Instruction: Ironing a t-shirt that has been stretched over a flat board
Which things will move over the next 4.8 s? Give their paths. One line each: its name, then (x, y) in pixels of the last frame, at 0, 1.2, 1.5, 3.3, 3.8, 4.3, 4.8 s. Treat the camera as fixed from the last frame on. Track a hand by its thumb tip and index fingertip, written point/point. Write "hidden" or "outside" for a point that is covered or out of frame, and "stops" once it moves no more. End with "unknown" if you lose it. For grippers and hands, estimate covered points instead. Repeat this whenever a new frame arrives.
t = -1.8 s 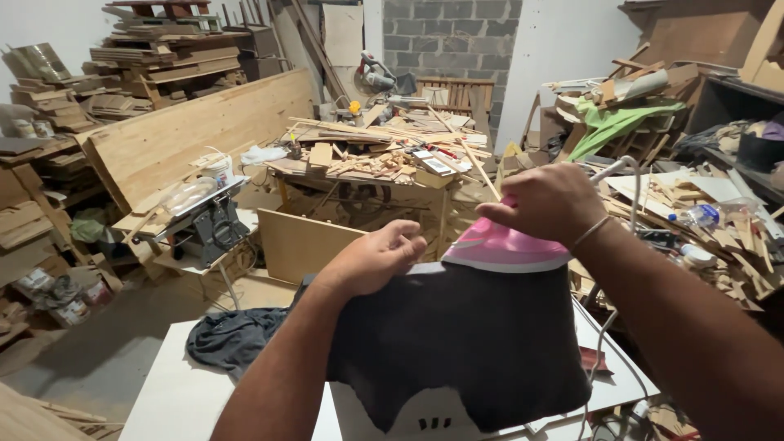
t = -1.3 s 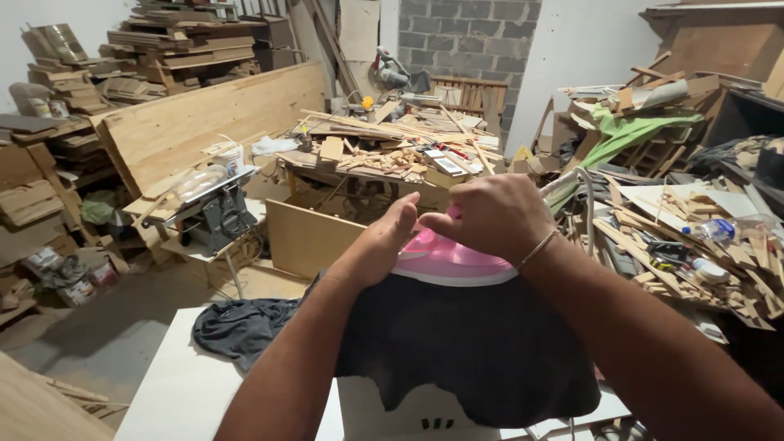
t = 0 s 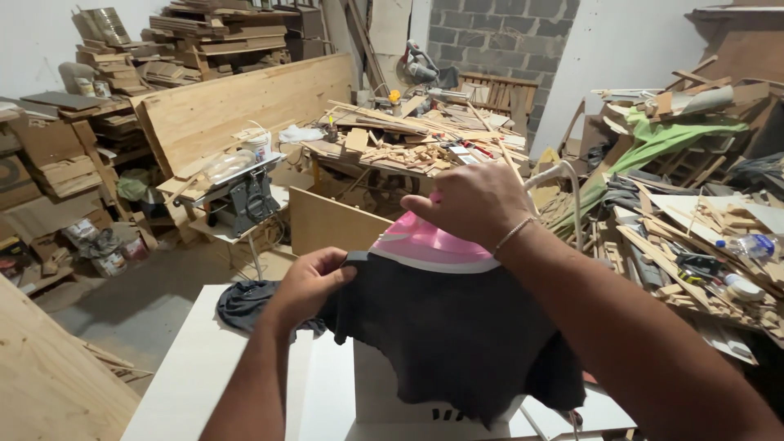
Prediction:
pink clothes iron: (441, 243) (388, 246) (417, 247) (401, 246) (403, 247) (425, 247) (530, 249)
left hand: (362, 275)/(364, 264) (370, 287)/(364, 291) (373, 281)/(368, 286) outside (377, 300)/(331, 274) (388, 281)/(372, 284) (389, 282)/(375, 284)
right hand: (406, 203)/(445, 209) (355, 210)/(393, 209) (386, 210)/(425, 211) (365, 203)/(416, 211) (372, 208)/(408, 207) (397, 215)/(430, 213) (503, 210)/(540, 213)

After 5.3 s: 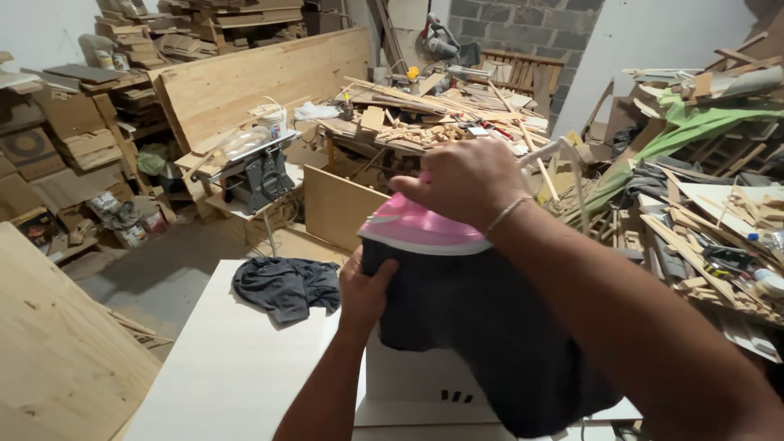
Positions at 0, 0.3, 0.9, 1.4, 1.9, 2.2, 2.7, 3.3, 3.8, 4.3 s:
pink clothes iron: (431, 224) (393, 225) (564, 234) (615, 241) (463, 231) (405, 227) (458, 227) (632, 239) (555, 237) (425, 225)
right hand: (400, 192)/(437, 196) (360, 189)/(401, 189) (537, 196)/(576, 201) (586, 199)/(627, 209) (435, 191)/(475, 201) (369, 189)/(414, 195) (434, 194)/(466, 199) (607, 196)/(640, 205) (526, 196)/(570, 205) (393, 188)/(439, 197)

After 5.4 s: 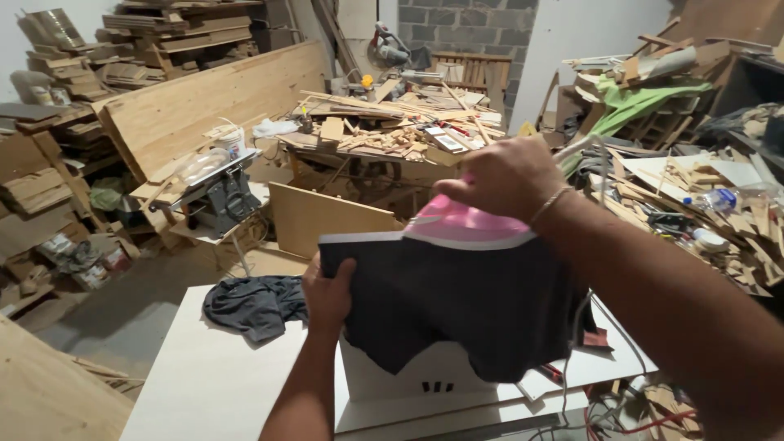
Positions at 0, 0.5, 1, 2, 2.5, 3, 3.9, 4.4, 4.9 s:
pink clothes iron: (474, 220) (556, 218) (559, 218) (556, 212) (548, 211) stops
left hand: (354, 259)/(340, 264) (346, 261)/(335, 265) (350, 254)/(306, 238) (411, 200)/(375, 205) (414, 194)/(376, 200) (402, 180)/(379, 196) (419, 188)/(382, 200) stops
right hand: (443, 186)/(478, 192) (527, 183)/(562, 187) (525, 182)/(567, 191) (533, 180)/(559, 185) (524, 173)/(552, 177) (524, 172)/(555, 179) (528, 176)/(559, 177) stops

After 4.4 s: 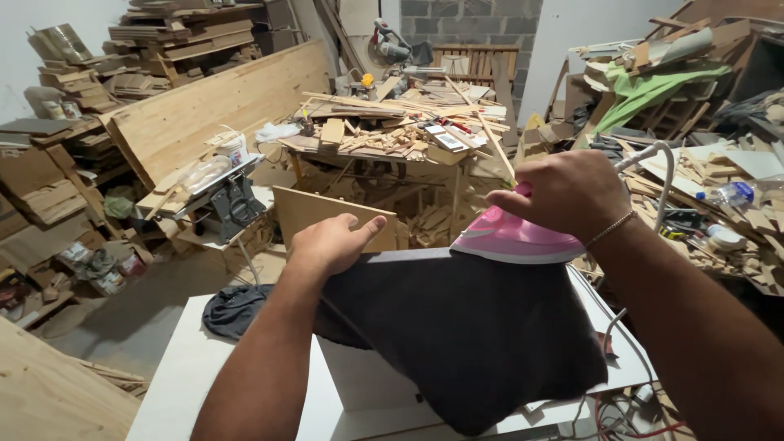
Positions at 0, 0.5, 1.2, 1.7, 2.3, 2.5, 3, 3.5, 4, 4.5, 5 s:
pink clothes iron: (522, 235) (520, 234) (518, 233) (519, 234) (519, 233) (518, 233) (519, 233) (518, 232) (479, 236) (435, 239) (548, 230)
right hand: (496, 196)/(533, 195) (494, 197)/(534, 194) (494, 195)/(533, 194) (494, 195)/(533, 194) (495, 194)/(533, 194) (494, 194)/(532, 194) (494, 194)/(533, 193) (492, 193)/(531, 193) (447, 198)/(487, 204) (404, 205)/(444, 206) (518, 195)/(555, 196)

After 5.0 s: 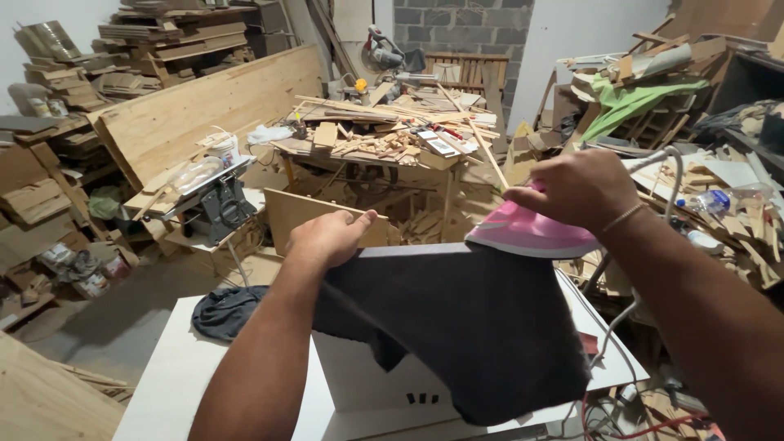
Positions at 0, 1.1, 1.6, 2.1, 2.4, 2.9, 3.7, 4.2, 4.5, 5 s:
pink clothes iron: (538, 229) (450, 238) (364, 242) (302, 244) (292, 247) (437, 239) (471, 239) (368, 247) (314, 253) (366, 252)
left hand: (369, 209)/(351, 222) (325, 293)/(316, 287) (341, 291)/(328, 295) (346, 293)/(330, 298) (346, 293)/(330, 298) stops
right hand: (509, 195)/(544, 197) (416, 201)/(459, 205) (329, 211)/(376, 213) (260, 215)/(312, 212) (246, 222)/(292, 212) (400, 197)/(444, 215) (443, 207)/(483, 207) (334, 211)/(381, 219) (277, 223)/(325, 221) (338, 221)/(376, 222)

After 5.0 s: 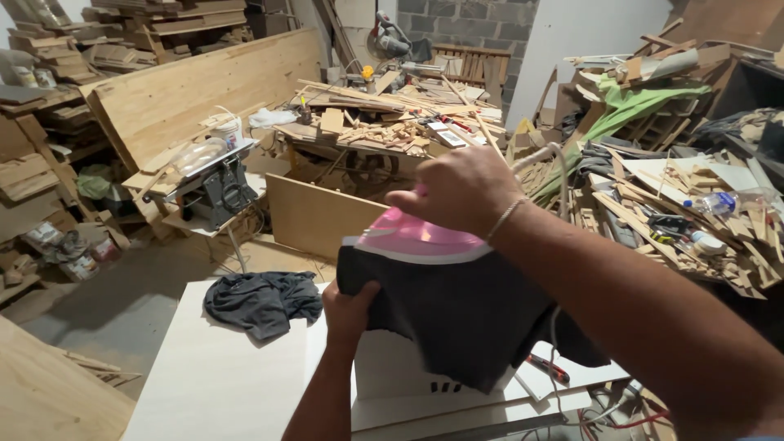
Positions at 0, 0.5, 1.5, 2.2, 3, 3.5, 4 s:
pink clothes iron: (425, 234) (553, 228) (498, 227) (370, 230) (522, 228) (584, 226) (520, 229)
right hand: (400, 202)/(433, 205) (526, 193)/(562, 198) (470, 193)/(508, 201) (334, 196)/(375, 194) (494, 196)/(530, 194) (561, 191)/(596, 193) (492, 195)/(531, 196)

